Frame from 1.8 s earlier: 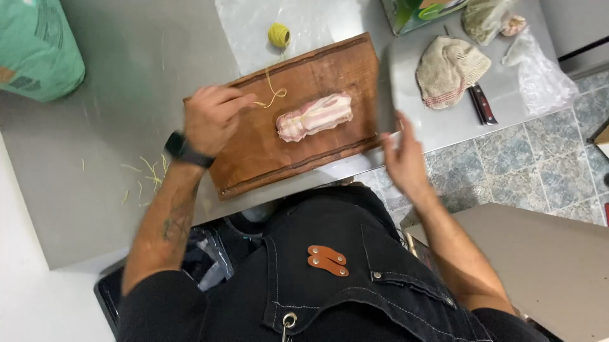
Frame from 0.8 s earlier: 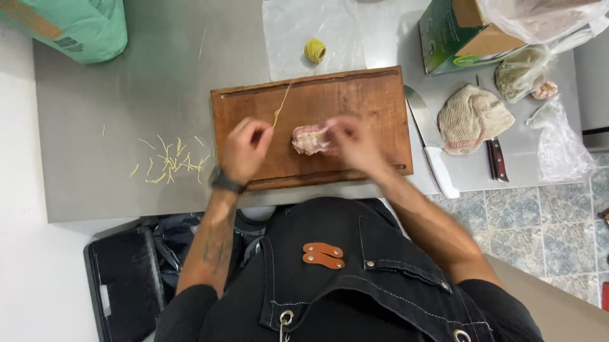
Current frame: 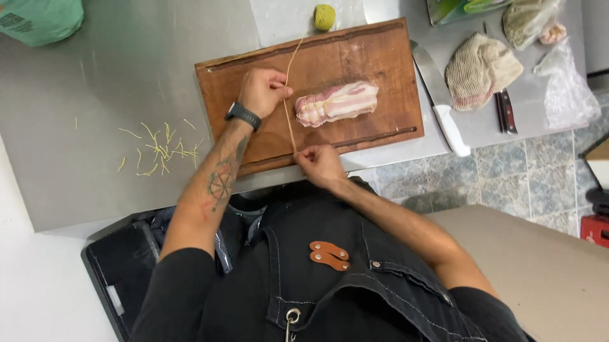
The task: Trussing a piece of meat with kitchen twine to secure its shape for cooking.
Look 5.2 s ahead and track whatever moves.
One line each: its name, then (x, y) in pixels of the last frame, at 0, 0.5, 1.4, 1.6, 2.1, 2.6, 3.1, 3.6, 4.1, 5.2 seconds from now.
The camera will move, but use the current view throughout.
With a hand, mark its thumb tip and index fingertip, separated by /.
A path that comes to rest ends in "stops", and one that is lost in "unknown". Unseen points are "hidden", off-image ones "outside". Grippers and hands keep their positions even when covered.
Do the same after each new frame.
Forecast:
strand of yellow twine: (287, 109) (305, 91) (329, 82) (329, 71) stops
left hand: (289, 90)/(285, 75) (314, 82)/(308, 77) (334, 72)/(322, 70) (309, 75)/(304, 70) (318, 122)/(316, 95) (314, 122)/(314, 93) (316, 122)/(320, 95) (315, 122)/(318, 93) (316, 131)/(319, 93) (319, 118)/(322, 96)
right hand: (298, 157)/(297, 160) (321, 158)/(316, 155) (351, 147)/(350, 145) (332, 130)/(333, 124) (319, 125)/(320, 125) (314, 128)/(316, 128) (319, 127)/(321, 127) (318, 126)/(319, 128) (317, 129)/(318, 127) (325, 132)/(328, 125)

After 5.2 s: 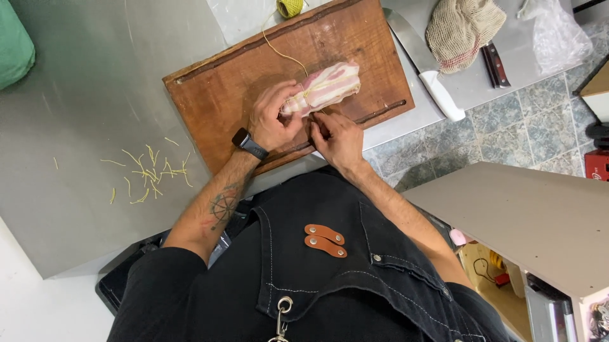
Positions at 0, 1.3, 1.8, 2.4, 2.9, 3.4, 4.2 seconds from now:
strand of yellow twine: (299, 64) (307, 71) (306, 67) (318, 108) (321, 118) (310, 73) (308, 69)
left hand: (302, 112)/(301, 89) (295, 64)/(305, 56) (299, 44)/(291, 44) (304, 61)/(299, 67) (297, 53)/(294, 50) (312, 65)/(300, 57) (312, 69)/(306, 55)
right hand: (312, 124)/(314, 117) (340, 131)/(344, 122) (329, 125)/(337, 136) (323, 115)/(340, 134) (336, 156)/(346, 169) (310, 73)/(306, 75) (303, 73)/(302, 70)

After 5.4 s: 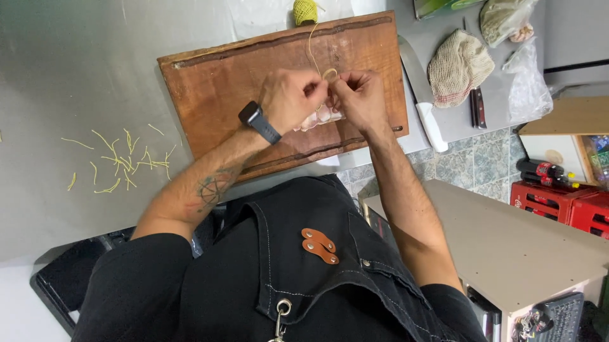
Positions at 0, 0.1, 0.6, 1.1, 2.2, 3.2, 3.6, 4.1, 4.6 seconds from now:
strand of yellow twine: (325, 73) (331, 67) (323, 80) (334, 78) (331, 77) (327, 74) (326, 59) (304, 70) (301, 83)
left hand: (324, 87)/(321, 92) (322, 67)/(326, 75) (322, 94)/(316, 102) (329, 89)/(329, 88) (329, 114)/(328, 117) (329, 120)/(329, 122) (330, 116)/(327, 119) (316, 85)/(313, 83) (331, 103)/(328, 106)
right hand: (334, 84)/(328, 87) (332, 81)/(333, 96) (333, 88)/(326, 99) (347, 90)/(337, 85) (338, 93)/(345, 92) (333, 72)/(340, 72) (330, 87)/(337, 92) (332, 106)/(336, 104) (329, 107)/(335, 105)

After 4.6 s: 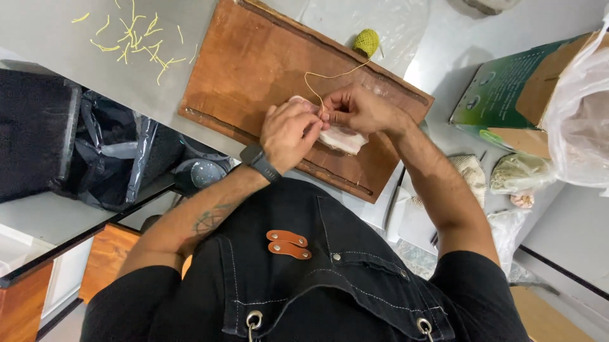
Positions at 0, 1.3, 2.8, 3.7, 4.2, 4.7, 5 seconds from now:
white-handled chef's knife: (397, 204) (397, 204) (397, 204) (346, 163) (320, 162) (310, 149) (398, 181)
strand of yellow twine: (310, 85) (324, 92) (348, 81) (351, 75) (360, 75) (362, 72) (340, 81)
left hand: (323, 123)/(319, 123) (322, 123)/(325, 117) (329, 127)/(345, 106) (328, 113)/(316, 101) (333, 111)/(321, 104) (345, 119)/(338, 106) (314, 99)/(314, 95)
right hand: (316, 122)/(323, 125) (322, 125)/(323, 123) (410, 146)/(421, 134) (338, 183)/(364, 160) (317, 180)/(342, 154) (308, 164)/(329, 142) (379, 202)/(394, 194)

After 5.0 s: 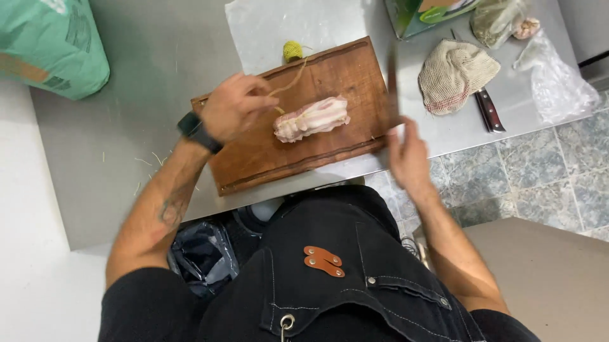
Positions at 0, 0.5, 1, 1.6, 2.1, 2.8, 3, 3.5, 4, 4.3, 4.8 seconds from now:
white-handled chef's knife: (395, 109) (412, 105) (413, 106) (411, 111) stops
strand of yellow twine: (285, 86) (243, 110) (243, 110) (239, 111) (247, 104) (270, 140) (292, 148) (316, 137) (319, 140) (315, 136) (302, 97)
left hand: (272, 106)/(272, 105) (206, 155)/(207, 152) (232, 151)/(230, 145) (172, 183)/(157, 171) (235, 151)/(222, 109) (267, 123)/(257, 119) (288, 116)/(282, 111) (311, 97)/(304, 94) (312, 99)/(304, 93) (307, 105)/(305, 96) (294, 91)/(300, 93)
right hand: (385, 131)/(394, 117) (407, 128)/(414, 113) (407, 117)/(424, 103) (244, 148)/(245, 151) (230, 144)/(230, 146) (273, 165)/(275, 168) (296, 161)/(294, 164) (318, 139)/(316, 146) (328, 158)/(326, 161) (317, 150)/(314, 154) (300, 96)/(298, 92)

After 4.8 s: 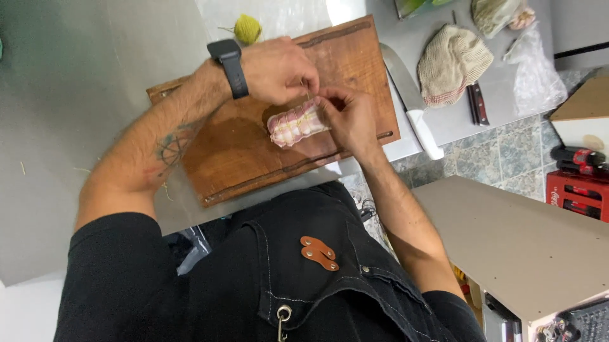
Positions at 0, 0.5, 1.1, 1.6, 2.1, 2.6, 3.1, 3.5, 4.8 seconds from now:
strand of yellow twine: (314, 99) (301, 82) (304, 86) (297, 87) (288, 96) (289, 98) (292, 103) (291, 99) (295, 103)
left hand: (308, 94)/(314, 95) (302, 103)/(295, 106) (313, 108)/(306, 108) (313, 106)/(308, 106) (308, 112)/(308, 116) (310, 112)/(310, 113) (316, 116)/(316, 117) (313, 121)/(311, 127) (321, 125)/(316, 132)
right hand: (315, 100)/(313, 96) (310, 97)/(309, 97) (311, 106)/(307, 105) (312, 107)/(307, 98) (319, 112)/(318, 108) (316, 108)/(315, 106) (322, 110)/(319, 111) (323, 103)/(322, 105) (317, 99)/(318, 102)

